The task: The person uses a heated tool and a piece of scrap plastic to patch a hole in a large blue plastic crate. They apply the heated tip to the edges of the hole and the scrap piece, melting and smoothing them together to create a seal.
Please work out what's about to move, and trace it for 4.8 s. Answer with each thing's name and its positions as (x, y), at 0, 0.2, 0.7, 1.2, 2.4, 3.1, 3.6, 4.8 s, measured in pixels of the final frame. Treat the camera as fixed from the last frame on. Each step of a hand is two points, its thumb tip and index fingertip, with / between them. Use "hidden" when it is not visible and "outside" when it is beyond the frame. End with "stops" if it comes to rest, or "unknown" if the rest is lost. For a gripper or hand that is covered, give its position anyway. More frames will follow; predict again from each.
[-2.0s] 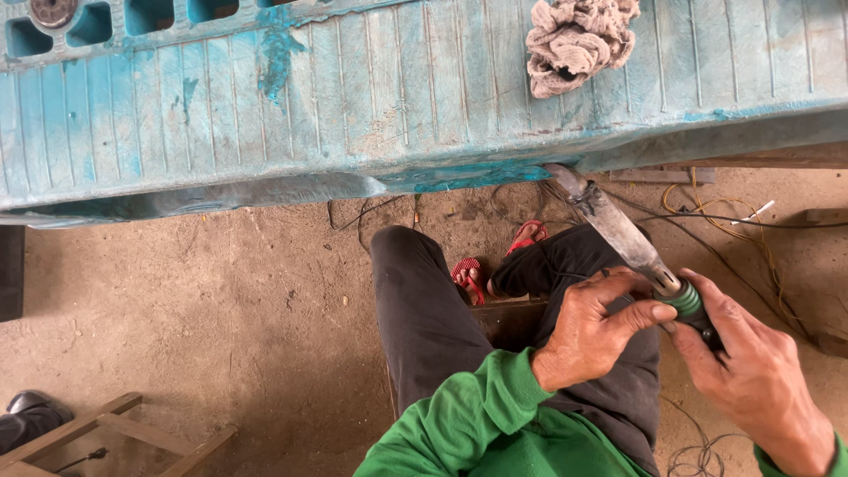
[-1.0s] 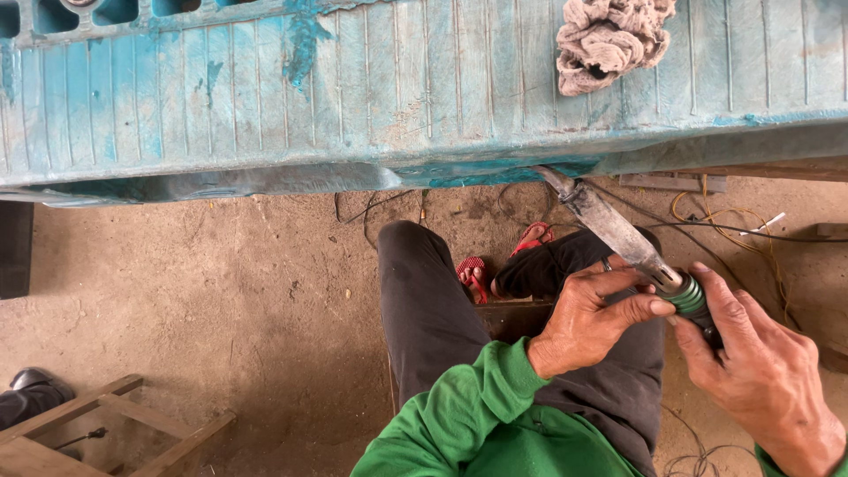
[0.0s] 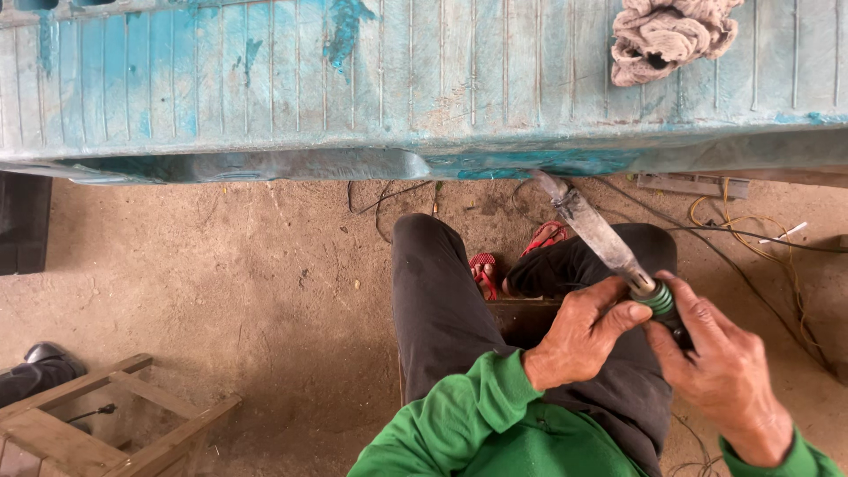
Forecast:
heated soldering tool with green and black handle: (620, 260) (631, 247) (606, 242) (591, 250) (622, 284) (576, 263) (558, 259) (553, 259)
left hand: (642, 308)/(648, 293) (661, 295)/(662, 281) (637, 292)/(641, 277) (618, 304)/(620, 291) (639, 353)/(643, 335) (598, 333)/(604, 313) (575, 309)/(583, 295) (569, 387)/(540, 359)
right hand: (647, 323)/(667, 275) (678, 308)/(700, 258) (653, 303)/(665, 245) (637, 323)/(648, 264) (648, 363)/(663, 313) (606, 334)/(616, 286) (585, 322)/(597, 274) (574, 320)/(588, 274)

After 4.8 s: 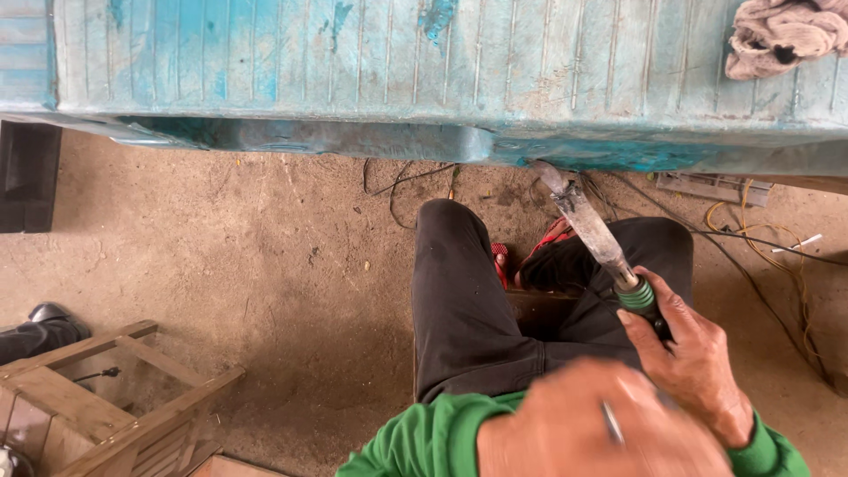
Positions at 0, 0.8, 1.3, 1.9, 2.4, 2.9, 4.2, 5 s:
heated soldering tool with green and black handle: (608, 253) (603, 253) (610, 254) (611, 259) (607, 256) (607, 259) (631, 258) (615, 256)
left hand: (633, 378)/(603, 348) (602, 316)/(613, 297) (633, 310)/(650, 298) (633, 312)/(650, 300) (631, 313)/(649, 305) (629, 318)/(644, 303) (654, 324)/(669, 305) (645, 319)/(659, 303)
right hand: (625, 315)/(645, 270) (632, 312)/(657, 262) (644, 318)/(663, 265) (644, 321)/(663, 269) (641, 320)/(661, 270) (638, 322)/(656, 270) (660, 331)/(680, 276) (652, 327)/(666, 270)

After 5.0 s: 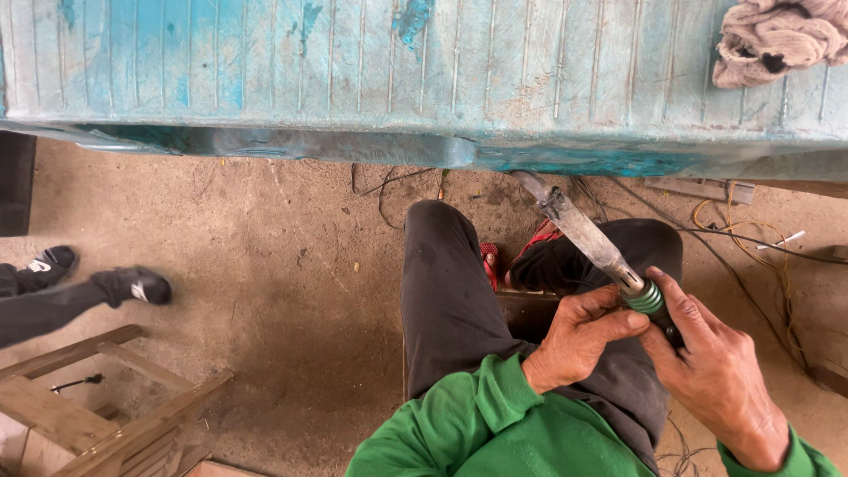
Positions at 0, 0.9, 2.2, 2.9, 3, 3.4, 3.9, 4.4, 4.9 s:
heated soldering tool with green and black handle: (606, 254) (605, 256) (626, 257) (631, 253) (642, 257) (609, 260) (631, 261) (644, 260) (677, 261)
left hand: (635, 319)/(650, 302) (632, 318)/(649, 300) (650, 321)/(661, 310) (661, 318)/(668, 312) (667, 326)/(679, 313) (636, 320)/(648, 310) (658, 322)/(668, 311) (677, 319)/(690, 312) (712, 330)/(718, 326)
right hand: (642, 327)/(657, 269) (640, 322)/(656, 270) (653, 322)/(676, 271) (657, 322)/(676, 271) (664, 323)/(686, 276) (630, 322)/(650, 276) (649, 326)/(671, 278) (681, 331)/(707, 273) (710, 339)/(735, 279)

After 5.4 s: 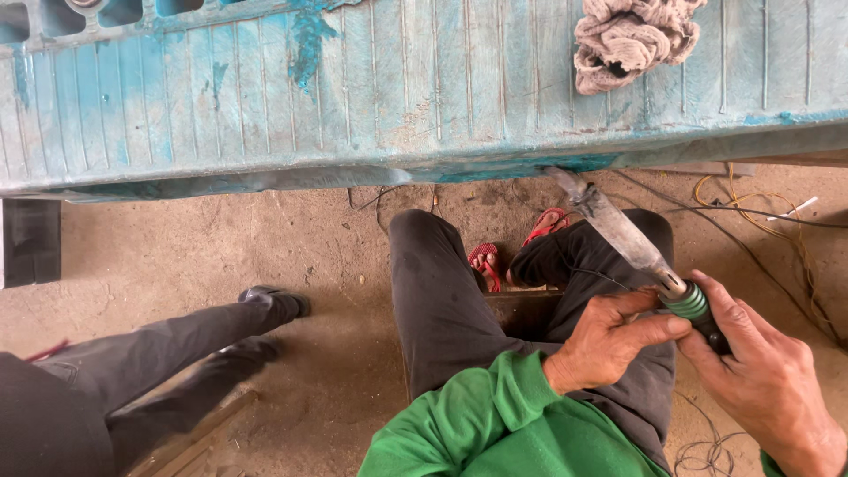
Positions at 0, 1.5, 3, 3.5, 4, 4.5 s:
heated soldering tool with green and black handle: (644, 256) (618, 263) (613, 246) (620, 254) (623, 246) (641, 248)
left hand: (678, 326)/(685, 316) (656, 326)/(668, 313) (647, 307)/(659, 292) (657, 315)/(661, 303) (657, 301)/(661, 294) (677, 315)/(685, 297)
right hand: (682, 329)/(701, 269) (660, 335)/(673, 277) (660, 311)/(672, 250) (652, 317)/(669, 265) (656, 307)/(671, 250) (678, 317)/(702, 258)

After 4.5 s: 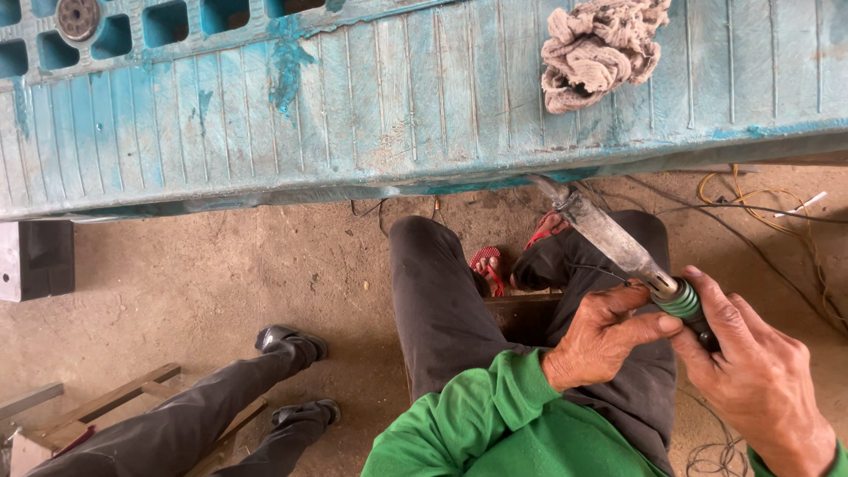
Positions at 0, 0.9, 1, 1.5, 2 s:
heated soldering tool with green and black handle: (632, 257) (685, 318) (679, 324) (697, 307) (616, 314)
crumpled beige rag: (600, 50) (600, 50) (600, 50) (640, 14) (439, 190)
left hand: (669, 325)/(678, 307) (704, 395)/(707, 373) (684, 388)/(686, 364) (729, 63)/outside (463, 210)/(463, 195)
right hand: (672, 327)/(694, 267) (688, 382)/(702, 341) (678, 396)/(690, 358) (684, 388)/(678, 337) (610, 387)/(606, 344)

